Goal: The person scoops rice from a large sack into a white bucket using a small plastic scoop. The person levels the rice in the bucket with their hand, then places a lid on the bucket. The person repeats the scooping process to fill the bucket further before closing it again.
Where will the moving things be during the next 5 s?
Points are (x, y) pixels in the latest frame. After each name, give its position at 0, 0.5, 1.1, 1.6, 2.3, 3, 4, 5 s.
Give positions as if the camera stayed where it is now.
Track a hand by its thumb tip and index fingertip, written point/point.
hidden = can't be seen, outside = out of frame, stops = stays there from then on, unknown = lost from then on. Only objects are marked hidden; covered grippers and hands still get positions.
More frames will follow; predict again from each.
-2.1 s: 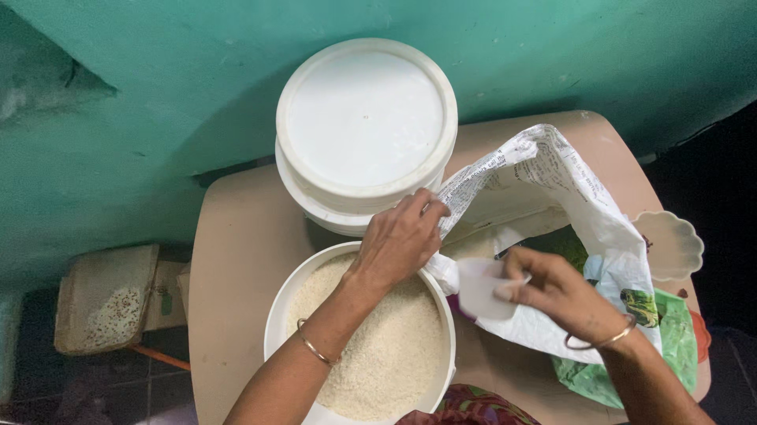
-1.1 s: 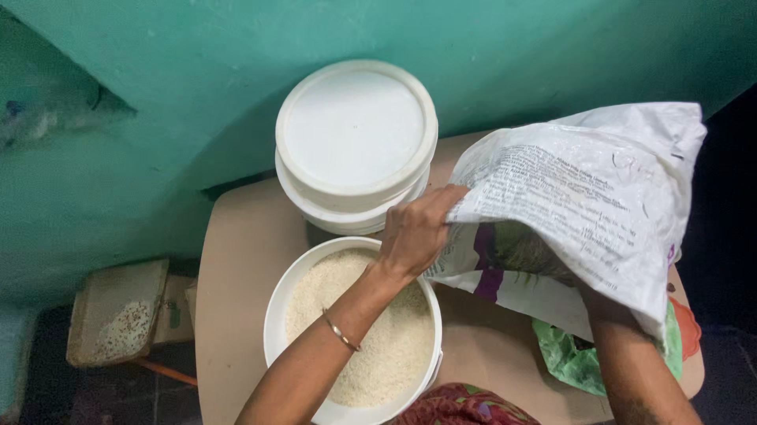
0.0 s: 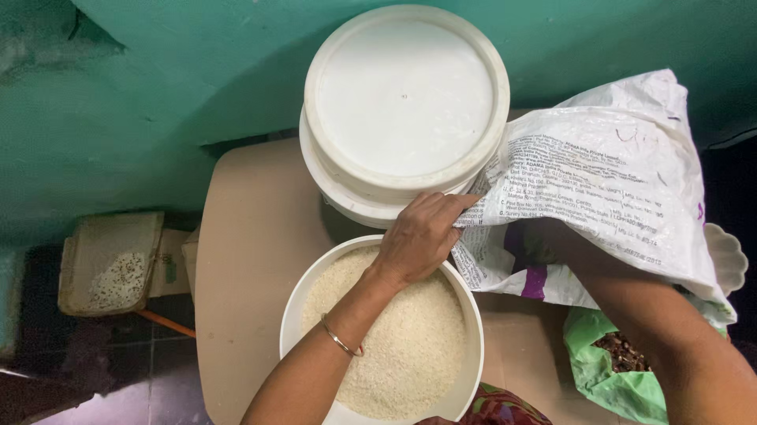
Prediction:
small translucent plastic scoop cup: hidden hidden (507, 214) (521, 269) (412, 378) (545, 255) (490, 252) hidden
white printed rice sack: (591, 195) (580, 218) (577, 231) (573, 224) (577, 228) (587, 229) (589, 263) (585, 228)
left hand: (455, 224)/(473, 194) (457, 221)/(468, 193) (456, 219)/(464, 194) (467, 213)/(472, 186) (455, 218)/(461, 192) (474, 285)/(442, 244) (508, 265)/(455, 186) (459, 203)/(489, 178)
right hand: (501, 232)/(497, 222) (477, 209)/(472, 199) (506, 222)/(504, 207) (533, 305)/(539, 287) (387, 369)/(428, 354) (544, 268)/(545, 261) (495, 272)/(487, 275) (522, 209)/(517, 201)

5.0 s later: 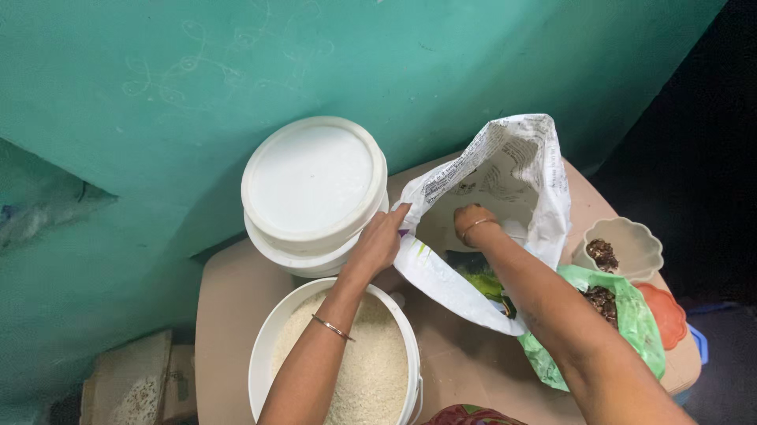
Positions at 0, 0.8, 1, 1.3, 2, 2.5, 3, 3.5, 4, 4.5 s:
small translucent plastic scoop cup: hidden hidden hidden hidden (464, 205) (384, 319) (366, 359) hidden hidden hidden
white printed rice sack: (491, 218) (532, 210) (535, 218) (530, 213) (489, 214) (476, 211) (476, 220) (479, 218) (522, 240) (521, 249)
left hand: (389, 228)/(407, 203) (437, 205)/(476, 172) (486, 231)/(525, 201) (459, 202)/(502, 177) (396, 213)/(407, 206) (395, 224)/(408, 210) (393, 248)/(391, 226) (417, 225)/(393, 190) (470, 239)/(484, 218) (473, 257)/(495, 229)
right hand: (467, 225)/(464, 220) (439, 202)/(438, 185) (443, 211)/(442, 197) (448, 212)/(451, 201) (483, 225)/(482, 218) (397, 314)/(405, 310) (353, 332)/(385, 337) (460, 225)/(475, 209) (475, 232)/(478, 221) (474, 240)/(477, 231)

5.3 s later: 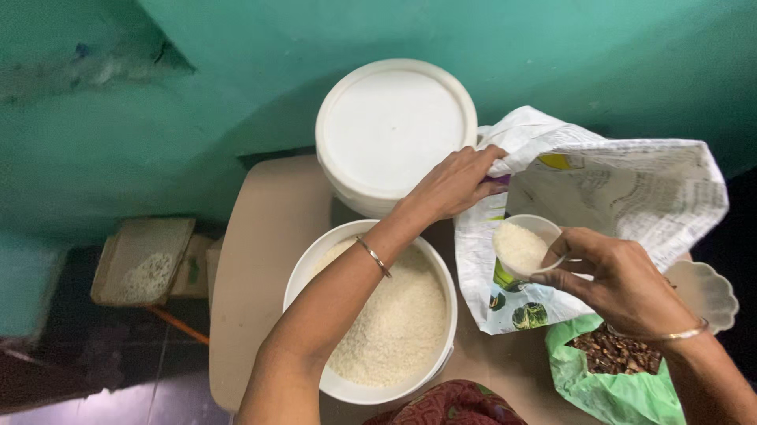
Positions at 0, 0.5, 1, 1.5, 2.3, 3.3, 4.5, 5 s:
small translucent plastic scoop cup: (526, 246) (386, 314) (432, 312) hidden hidden hidden hidden hidden
white printed rice sack: (580, 213) (573, 219) (571, 220) (617, 242) (635, 272) (588, 227) (631, 191) (639, 206)
left hand: (497, 189)/(499, 156) (468, 193)/(486, 174) (480, 199)/(480, 178) (579, 192)/(613, 179) (556, 261)/(569, 179) (501, 189)/(493, 191) (512, 189)/(525, 101) (515, 295)/(494, 237)
right hand: (539, 278)/(550, 269) (392, 285)/(402, 314) (444, 302)/(463, 301) (583, 237)/(591, 228) (573, 249)/(585, 228) (604, 219)/(612, 214) (568, 159)/(564, 138) (549, 193)/(545, 180)

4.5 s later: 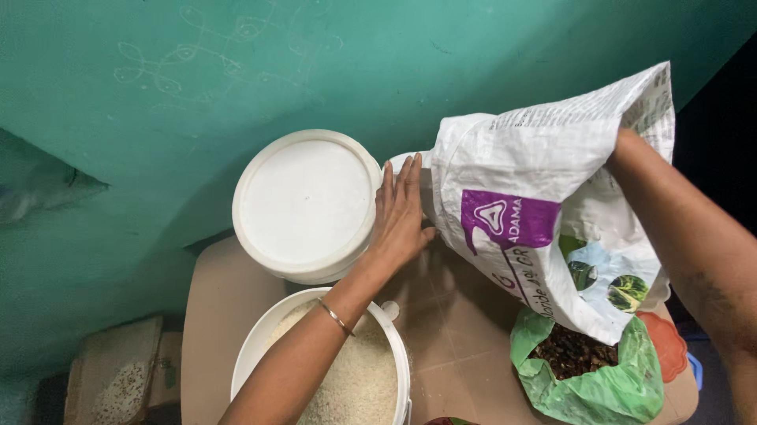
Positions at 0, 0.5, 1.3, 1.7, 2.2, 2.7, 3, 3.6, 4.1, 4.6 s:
small translucent plastic scoop cup: hidden hidden hidden hidden hidden hidden hidden hidden (458, 219) (486, 237)
white printed rice sack: (550, 201) (564, 211) (508, 297) (495, 296) (493, 311) (518, 339) (508, 354) (503, 335) (486, 312) (483, 258)
left hand: (436, 231)/(415, 153) (468, 336)/(437, 279) (447, 223)/(449, 187) (443, 225)/(444, 210) (448, 251)/(451, 224) (467, 273)/(493, 239) (439, 256)/(468, 221) (413, 249)/(451, 217) (399, 204)/(416, 180) (387, 157)/(396, 143)
right hand: (492, 178)/(484, 158) (486, 214)/(481, 200) (478, 361)/(468, 347) (479, 262)/(487, 249) (469, 271)/(476, 260) (438, 238)/(440, 212) (438, 236)/(444, 219) (446, 227)/(456, 204) (468, 253)/(473, 239) (499, 285)/(502, 265)

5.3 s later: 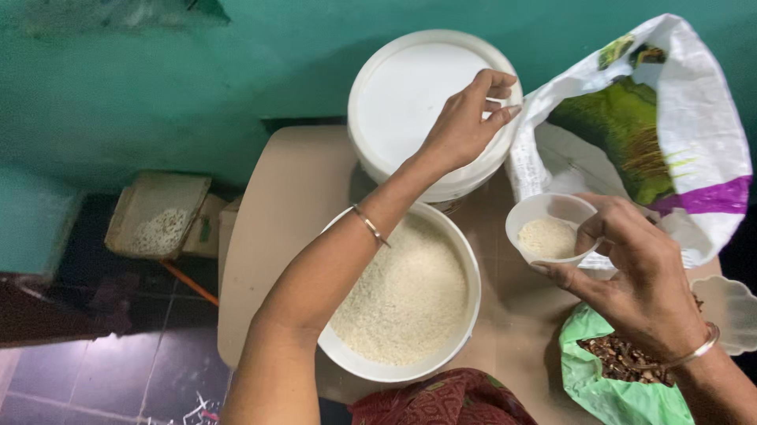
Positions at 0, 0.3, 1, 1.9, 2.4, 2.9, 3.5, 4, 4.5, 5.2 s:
small translucent plastic scoop cup: (551, 231) (435, 253) (400, 250) (375, 269) (387, 267) (383, 267) (383, 267) (383, 267) (382, 255) (526, 292)
round white bucket lid: (434, 109) (434, 109) (434, 109) (434, 109) (434, 109) (434, 109) (431, 52) (405, 183) (402, 100) (417, 113)
left hand: (514, 109)/(508, 81) (355, 150)/(353, 138) (331, 187)/(341, 186) (347, 191)/(363, 195) (326, 187)/(342, 190) (316, 238)/(311, 220) (321, 240)/(320, 229) (361, 258)/(345, 236) (354, 247)/(369, 250) (506, 338)/(524, 293)
right hand: (549, 268)/(576, 235) (448, 288)/(425, 235) (381, 274)/(417, 231) (378, 304)/(378, 246) (395, 317)/(393, 269) (442, 173)/(433, 142) (456, 125)/(465, 107) (456, 278)/(449, 248) (421, 175)/(414, 160) (526, 335)/(538, 315)

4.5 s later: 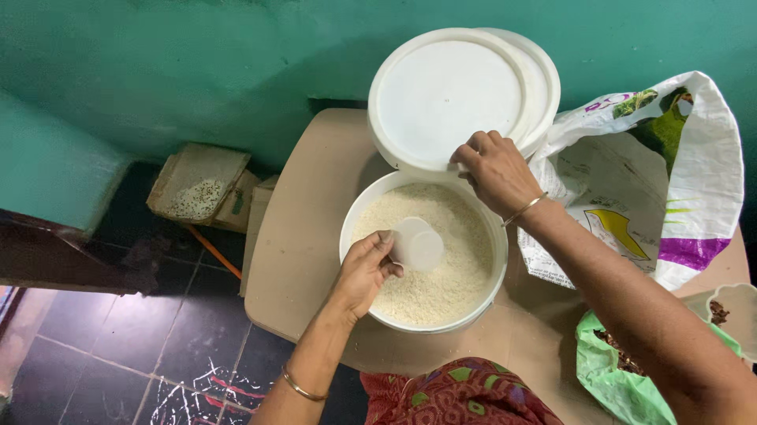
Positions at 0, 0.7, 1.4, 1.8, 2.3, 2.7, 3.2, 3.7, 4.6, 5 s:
small translucent plastic scoop cup: (416, 244) (556, 292) (696, 284) hidden hidden hidden hidden hidden hidden hidden
round white bucket lid: (455, 102) (472, 112) (472, 112) (472, 112) (453, 109) (409, 195) (422, 243) (404, 237) (332, 247) (330, 210)
white bucket of rice: (423, 250) (423, 250) (423, 250) (423, 250) (423, 250) (423, 250) (423, 250) (410, 256) (336, 264) (331, 230)
left hand: (388, 235)/(402, 239) (533, 332)/(555, 290) (531, 291)/(535, 254) (428, 212)/(421, 181) (448, 179)/(457, 169) (416, 304)/(412, 275) (432, 346)/(431, 320) (364, 302)/(323, 296) (271, 224)/(283, 226) (272, 244)/(273, 239)
right hand: (460, 175)/(455, 160) (549, 335)/(563, 317) (673, 296)/(688, 297) (626, 296)/(659, 270) (637, 302)/(654, 287) (681, 288)/(700, 277) (517, 238)/(531, 217) (469, 235)/(471, 222) (366, 310)/(370, 319) (400, 208)/(404, 224)

